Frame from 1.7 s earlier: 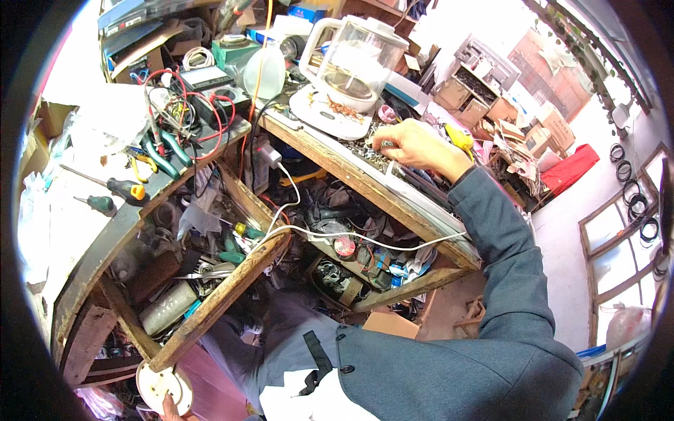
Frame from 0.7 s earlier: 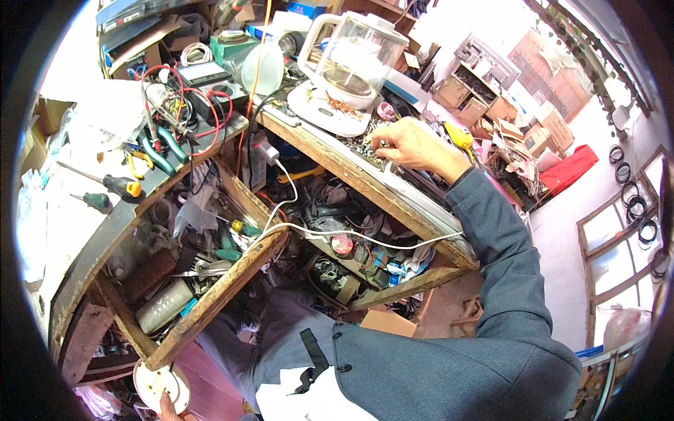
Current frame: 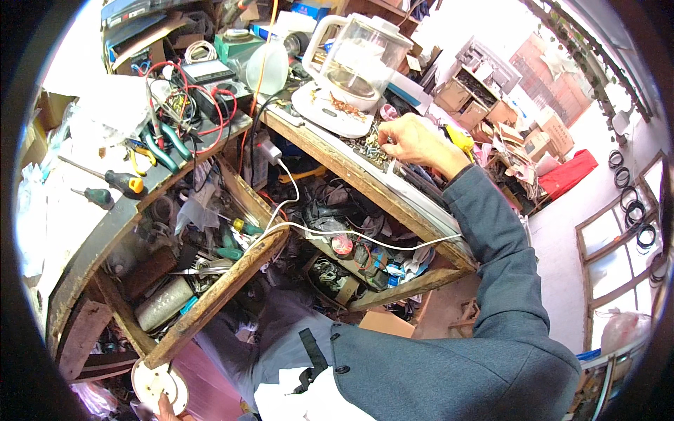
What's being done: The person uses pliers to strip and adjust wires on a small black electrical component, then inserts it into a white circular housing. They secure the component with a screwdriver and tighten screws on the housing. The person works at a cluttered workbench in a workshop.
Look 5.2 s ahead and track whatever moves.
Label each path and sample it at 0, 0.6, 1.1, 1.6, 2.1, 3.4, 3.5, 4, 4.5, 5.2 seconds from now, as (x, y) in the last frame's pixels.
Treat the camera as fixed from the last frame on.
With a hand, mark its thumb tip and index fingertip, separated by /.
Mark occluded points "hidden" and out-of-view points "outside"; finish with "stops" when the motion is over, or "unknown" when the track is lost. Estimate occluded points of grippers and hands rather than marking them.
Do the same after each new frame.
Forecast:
left hand: (169, 409)/(162, 393) (165, 399)/(160, 389) (164, 396)/(163, 389) (170, 407)/(162, 391) (172, 409)/(163, 392) (171, 409)/(161, 391) (170, 409)/(161, 391) (170, 408)/(162, 392) (157, 400)/(163, 390) (170, 406)/(161, 391)

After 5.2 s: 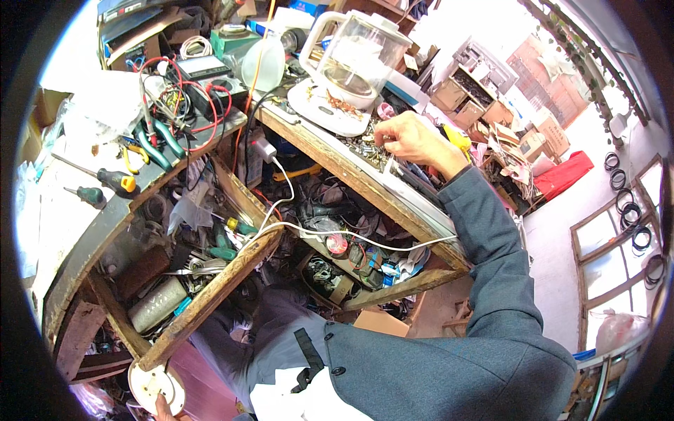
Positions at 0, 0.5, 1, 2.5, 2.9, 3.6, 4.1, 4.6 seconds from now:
right hand: (390, 144)/(381, 143) (391, 143)/(385, 143) (379, 145)/(376, 141) (377, 140)/(374, 137) (380, 143)/(375, 141) (375, 146)/(374, 143) (378, 138)/(380, 135) (375, 143)/(370, 140)

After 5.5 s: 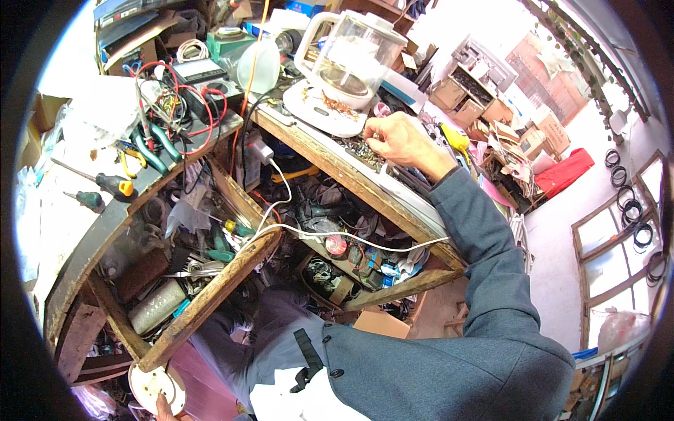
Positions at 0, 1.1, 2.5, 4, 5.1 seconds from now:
left hand: (157, 397)/(157, 389) (168, 411)/(158, 393) unknown
right hand: (371, 141)/(371, 139) (364, 147)/(361, 144) (351, 144)/(352, 140) (357, 146)/(358, 143) (275, 274)/(264, 269)

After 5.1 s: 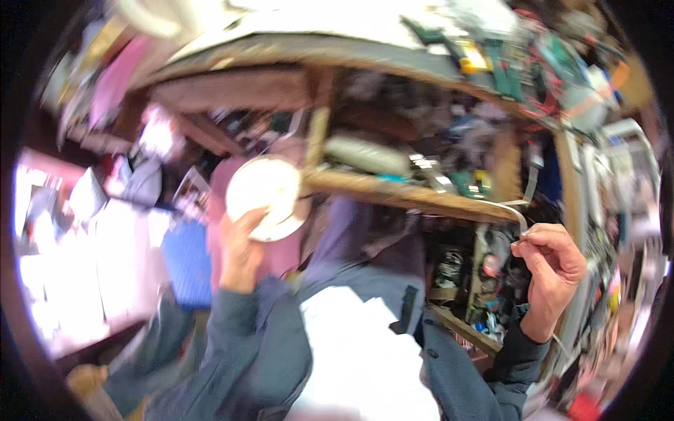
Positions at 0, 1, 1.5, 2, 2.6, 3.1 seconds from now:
white circular kettle base housing: (268, 198) (265, 243) (265, 243) (266, 243) (265, 246) (242, 231)
small dark screw: (521, 238) (283, 237) (281, 236) hidden hidden (256, 219)
left hand: (257, 216)/(252, 199) (263, 263)/(249, 230) (263, 259)/(251, 229) (266, 260)/(252, 231) (261, 265)/(249, 233) (238, 248)/(225, 220)
right hand: (523, 247)/(529, 238) (296, 237)/(289, 232) (295, 237)/(289, 228) (296, 244)/(290, 236) (278, 243)/(292, 237) (452, 41)/(457, 22)

